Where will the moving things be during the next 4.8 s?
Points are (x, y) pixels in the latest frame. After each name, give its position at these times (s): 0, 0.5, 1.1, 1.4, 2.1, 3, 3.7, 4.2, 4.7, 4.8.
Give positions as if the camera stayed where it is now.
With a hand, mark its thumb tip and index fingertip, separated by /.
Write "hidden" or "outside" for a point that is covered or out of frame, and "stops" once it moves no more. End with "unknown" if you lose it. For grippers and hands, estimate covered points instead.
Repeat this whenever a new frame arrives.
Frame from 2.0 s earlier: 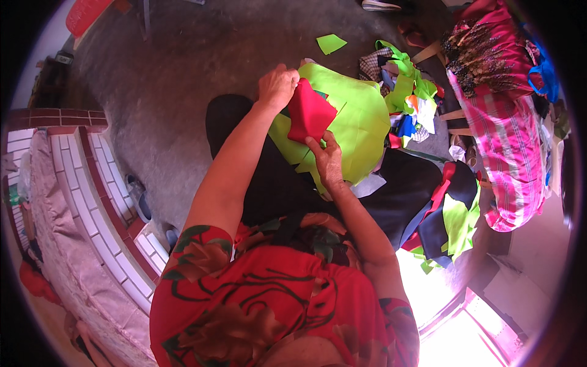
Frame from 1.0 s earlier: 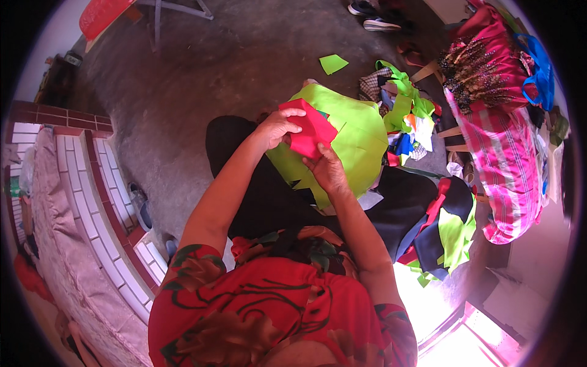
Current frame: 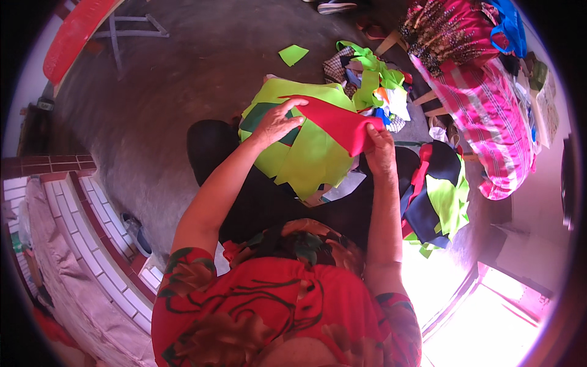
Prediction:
left hand: (301, 119)/(305, 102) (301, 133)/(313, 113) (298, 129)/(311, 108) (298, 130)/(310, 107) (299, 128)/(310, 106) (296, 127)/(309, 106) (296, 125)/(308, 106) (296, 125)/(309, 103) (299, 122)/(306, 94) (302, 122)/(308, 95)
right hand: (368, 126)/(363, 120) (345, 155)/(353, 146) (352, 150)/(354, 146) (357, 151)/(356, 145) (360, 155)/(361, 155) (348, 166)/(352, 160) (341, 178)/(346, 177) (339, 165)/(345, 166) (344, 156)/(345, 149) (354, 159)/(354, 153)

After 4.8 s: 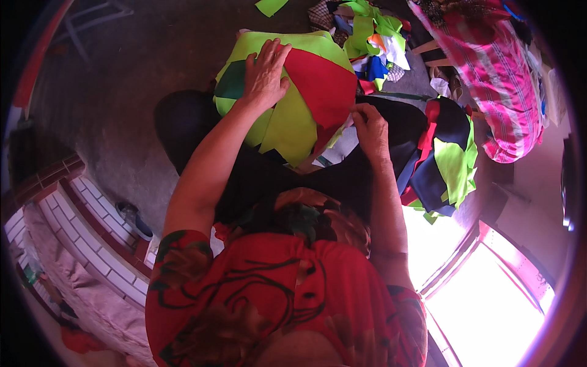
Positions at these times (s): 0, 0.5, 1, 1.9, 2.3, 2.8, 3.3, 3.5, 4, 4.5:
neon green fabric piece: (449, 164) (449, 164) (449, 164) (449, 164) (449, 164) (468, 176) (394, 125) (316, 118) (294, 118) (246, 83)
left hand: (285, 78)/(289, 47) (299, 103)/(309, 89) (299, 104)/(309, 89) (291, 102)/(304, 86) (289, 108)/(302, 87) (287, 112)/(301, 91) (319, 119)/(325, 105) (301, 113)/(315, 111) (290, 107)/(291, 104) (233, 78)/(229, 71)
right hand: (349, 116)/(349, 109) (326, 141)/(330, 136) (333, 148)/(337, 148) (361, 145)/(364, 137) (438, 176)/(464, 164) (474, 184)/(469, 178) (421, 132)/(406, 114) (343, 107)/(322, 105) (312, 124)/(305, 116) (312, 124)/(304, 117)

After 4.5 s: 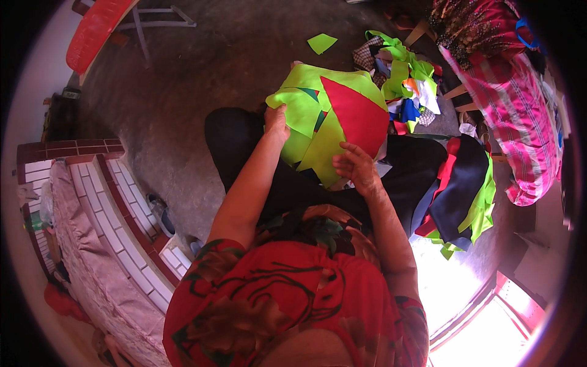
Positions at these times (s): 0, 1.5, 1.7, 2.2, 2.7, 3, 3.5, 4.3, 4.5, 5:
neon green fabric piece: (295, 109) (305, 102) (305, 102) (301, 98) (309, 96) stops
dark navy fabric piece: (460, 188) (460, 188) (460, 188) (460, 188) (460, 188) (460, 188) (455, 184) (476, 218) (494, 221) (400, 142)
neon green fabric piece: (485, 191) (485, 191) (485, 191) (485, 191) (485, 191) (485, 191) (489, 185) (479, 177) stops
left hand: (284, 102)/(282, 96) (308, 110)/(310, 112) (309, 111)/(312, 117) (311, 106)/(315, 107) (312, 107)/(312, 103) (310, 107)/(310, 103) (311, 108)/(311, 105) (313, 109)/(313, 105) (314, 110)/(314, 105) (319, 109)/(323, 108)
right hand: (348, 151)/(341, 145) (344, 151)/(338, 149) (344, 151)/(337, 149) (342, 151)/(336, 149) (350, 147)/(342, 143) (433, 164)/(433, 154) (476, 183)/(482, 187) (512, 223)/(513, 222) (526, 236)/(530, 234) (418, 140)/(418, 123)

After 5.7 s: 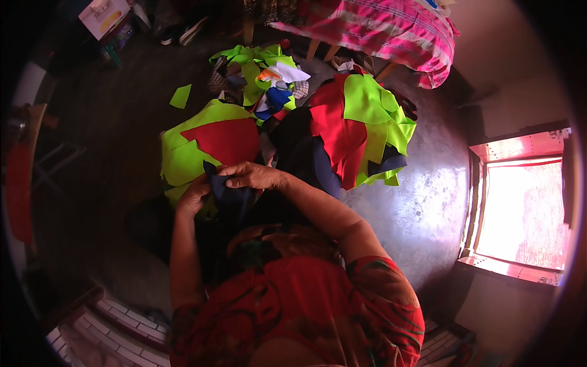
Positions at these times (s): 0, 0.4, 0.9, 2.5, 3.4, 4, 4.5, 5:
dark navy fabric piece: (230, 194) (221, 183) (214, 175) (209, 196) (214, 183) (212, 184) (215, 184) (217, 182)
left hand: (212, 186)/(222, 169) (202, 176)/(206, 160) (179, 167)/(178, 152) (171, 193)/(162, 190) (171, 193)/(166, 192) (169, 190)/(162, 186) (188, 187)/(179, 186) (186, 178)/(180, 178)
right hand: (227, 186)/(215, 183) (227, 186)/(220, 176) (247, 188)/(236, 172) (262, 184)/(250, 182) (259, 156)/(253, 147) (253, 151)/(246, 142) (249, 173)/(241, 161) (244, 175)/(238, 164)

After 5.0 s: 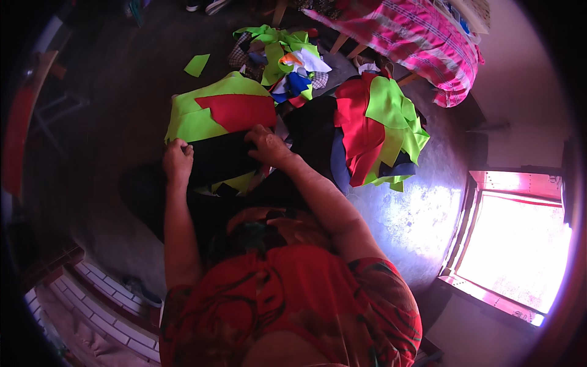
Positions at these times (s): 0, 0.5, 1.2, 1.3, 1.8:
left hand: (191, 147)/(185, 146) (208, 154)/(201, 151) stops
right hand: (252, 154)/(248, 141) (299, 124)/(298, 109) (372, 117)/(381, 102) (373, 117)/(380, 104) (375, 121)/(380, 105)

